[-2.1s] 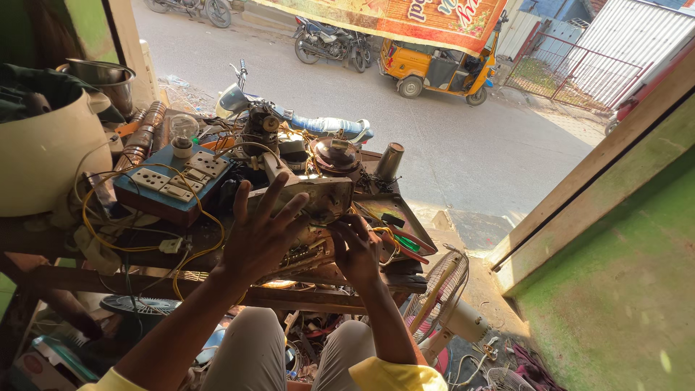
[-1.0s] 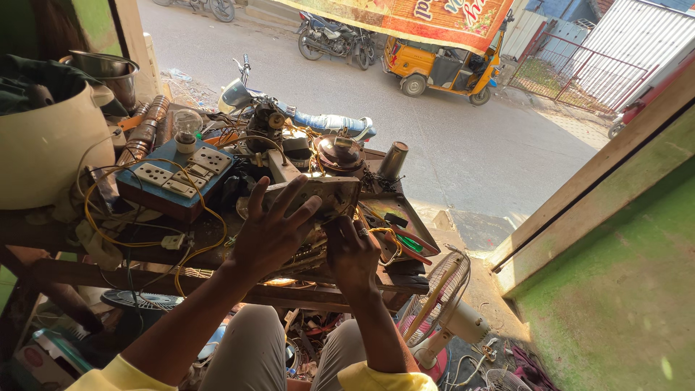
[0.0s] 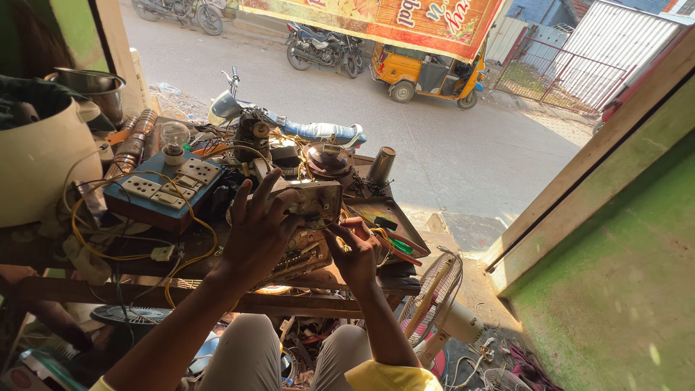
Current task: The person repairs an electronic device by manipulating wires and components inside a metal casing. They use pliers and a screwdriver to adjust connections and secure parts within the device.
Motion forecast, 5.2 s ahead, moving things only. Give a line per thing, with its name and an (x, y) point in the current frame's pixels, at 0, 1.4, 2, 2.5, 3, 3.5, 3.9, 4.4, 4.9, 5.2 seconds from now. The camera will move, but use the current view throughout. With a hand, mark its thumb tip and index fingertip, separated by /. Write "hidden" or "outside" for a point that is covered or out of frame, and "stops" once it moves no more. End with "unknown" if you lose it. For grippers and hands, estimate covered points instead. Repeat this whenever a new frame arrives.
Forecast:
left hand: (298, 228)/(298, 221) (309, 232)/(304, 232) (294, 231)/(298, 225) (278, 231)/(285, 227) (282, 229)/(291, 225) (283, 230)/(286, 227) (278, 235)/(281, 236) (281, 233)/(283, 232) (284, 232)/(284, 229) (304, 238)/(308, 222)
right hand: (326, 232)/(329, 221) (329, 229)/(327, 222) (328, 231)/(332, 219) (315, 235)/(320, 225) (317, 229)/(309, 220) (319, 239)/(302, 220) (312, 233)/(301, 221) (313, 237)/(300, 223) (318, 232)/(319, 219) (321, 232)/(317, 228)

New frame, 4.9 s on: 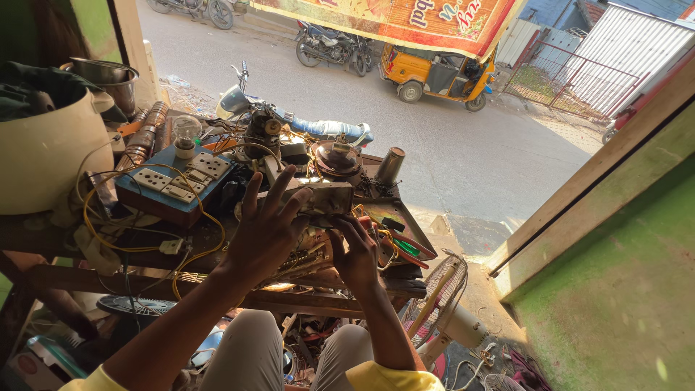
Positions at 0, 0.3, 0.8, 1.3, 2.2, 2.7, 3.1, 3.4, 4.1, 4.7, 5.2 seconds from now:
left hand: (296, 229)/(296, 226) (316, 237)/(320, 221) (313, 232)/(320, 223) (309, 235)/(314, 227) (316, 216)/(312, 216) (312, 225)/(310, 219) (305, 225)/(320, 217) (309, 224)/(323, 216) (306, 224)/(305, 224) (312, 224)/(311, 220) (313, 223)/(311, 220)
right hand: (329, 231)/(331, 218) (332, 232)/(329, 227) (341, 228)/(340, 223) (346, 234)/(339, 226) (337, 228)/(333, 220) (337, 233)/(335, 226) (337, 229)/(335, 225) (326, 233)/(331, 217) (341, 233)/(339, 224) (324, 235)/(323, 222) (325, 233)/(317, 226)

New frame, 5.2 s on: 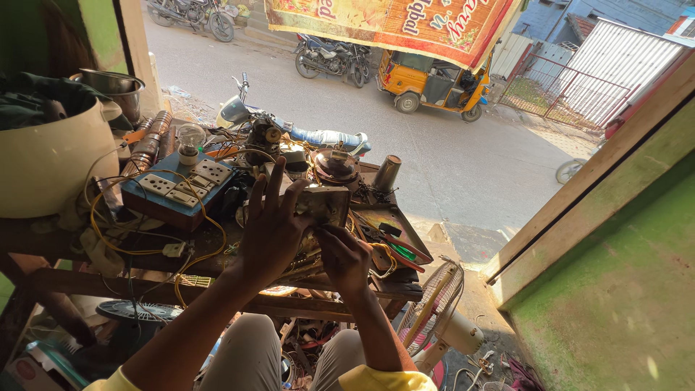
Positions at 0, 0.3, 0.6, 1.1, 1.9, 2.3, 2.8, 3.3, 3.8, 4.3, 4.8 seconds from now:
red-handled pliers: (403, 252) (403, 252) (403, 252) (397, 244) (411, 228) (372, 230) (364, 223) (361, 227) (364, 233) (360, 241) (361, 251)
left hand: (312, 226)/(310, 223) (316, 229)/(323, 220) (315, 233)/(316, 226) (311, 236)/(319, 227) (316, 237)/(318, 233) (318, 239)/(323, 229) (315, 239)/(320, 230) (311, 242)/(315, 237) (310, 246)/(315, 236) (327, 246)/(307, 219) (318, 243)/(321, 233)
right hand: (323, 236)/(316, 228) (330, 236)/(321, 227) (327, 229)/(324, 228) (389, 223)/(395, 230) (410, 250)/(420, 249) (407, 228)/(406, 214) (398, 219)/(397, 206) (400, 225)/(399, 215) (404, 232)/(408, 237) (403, 257)/(401, 252) (400, 283)/(397, 267)

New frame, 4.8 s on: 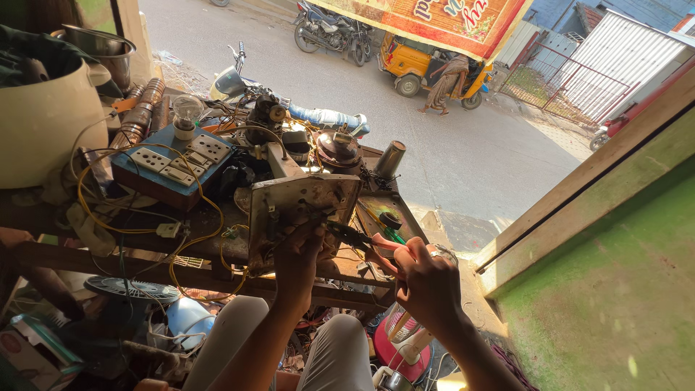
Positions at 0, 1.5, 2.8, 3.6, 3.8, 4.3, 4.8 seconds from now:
red-handled pliers: (366, 242) (359, 242) (359, 247) (403, 244) (400, 236) (400, 234) (400, 241)
left hand: (321, 231)/(325, 221) (315, 227)/(318, 230) (314, 228)/(317, 226) (315, 230)/(305, 222) (308, 224)/(298, 215) (297, 224)/(297, 227) (311, 242)/(323, 247)
right hand: (403, 277)/(401, 261) (389, 263)/(392, 255) (392, 271)/(382, 259) (421, 275)/(413, 257) (414, 261)/(404, 243) (390, 256)/(396, 230) (322, 262)/(320, 253)

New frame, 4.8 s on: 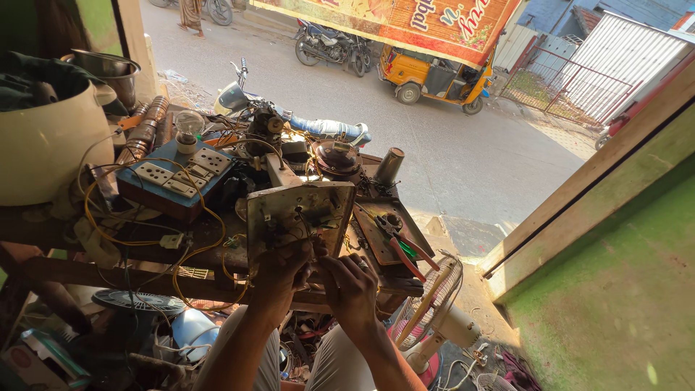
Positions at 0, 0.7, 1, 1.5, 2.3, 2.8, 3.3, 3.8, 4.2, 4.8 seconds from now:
black electrical tape roll: (391, 223) (391, 223) (391, 223) (391, 223) (391, 217) (387, 211) (339, 263) (326, 269) (359, 240) (334, 241)
left hand: (310, 245)/(322, 250) (308, 229)/(313, 231) (310, 247)/(317, 251) (306, 242)/(315, 243) (303, 241)/(309, 245) (309, 261)/(314, 257) (323, 280)/(319, 260) (305, 269)/(306, 270) (285, 253)/(310, 258) (288, 254)/(298, 262)
right hand: (321, 265)/(319, 255) (324, 268)/(321, 265) (323, 269)/(321, 264) (320, 268)/(321, 257) (396, 223)/(395, 220) (391, 211)/(391, 212) (350, 275)/(347, 275) (316, 296)/(335, 281) (358, 260)/(363, 255) (327, 255)/(320, 253)

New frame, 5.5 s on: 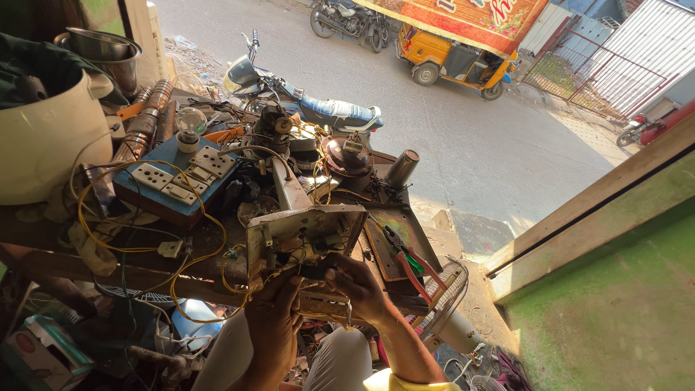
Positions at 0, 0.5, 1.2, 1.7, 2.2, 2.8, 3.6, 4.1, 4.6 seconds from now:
black electrical tape roll: (323, 269) (329, 256) (329, 264) (320, 265) (321, 245) (298, 248) (324, 263) (326, 257) (332, 247)
left hand: (296, 283)/(302, 274) (312, 283)/(309, 269) (308, 273)/(299, 262) (291, 279)/(284, 270) (309, 283)/(308, 265) (310, 273)/(305, 258) (304, 261)/(297, 251) (290, 280)/(293, 256) (291, 285)/(295, 261)
right hand: (329, 273)/(320, 276) (338, 268)/(328, 251) (320, 275)/(324, 256) (323, 275)/(342, 261) (302, 251)/(312, 240) (314, 284)/(321, 262) (307, 266)/(309, 253) (330, 263)/(332, 244) (338, 245)/(344, 231)

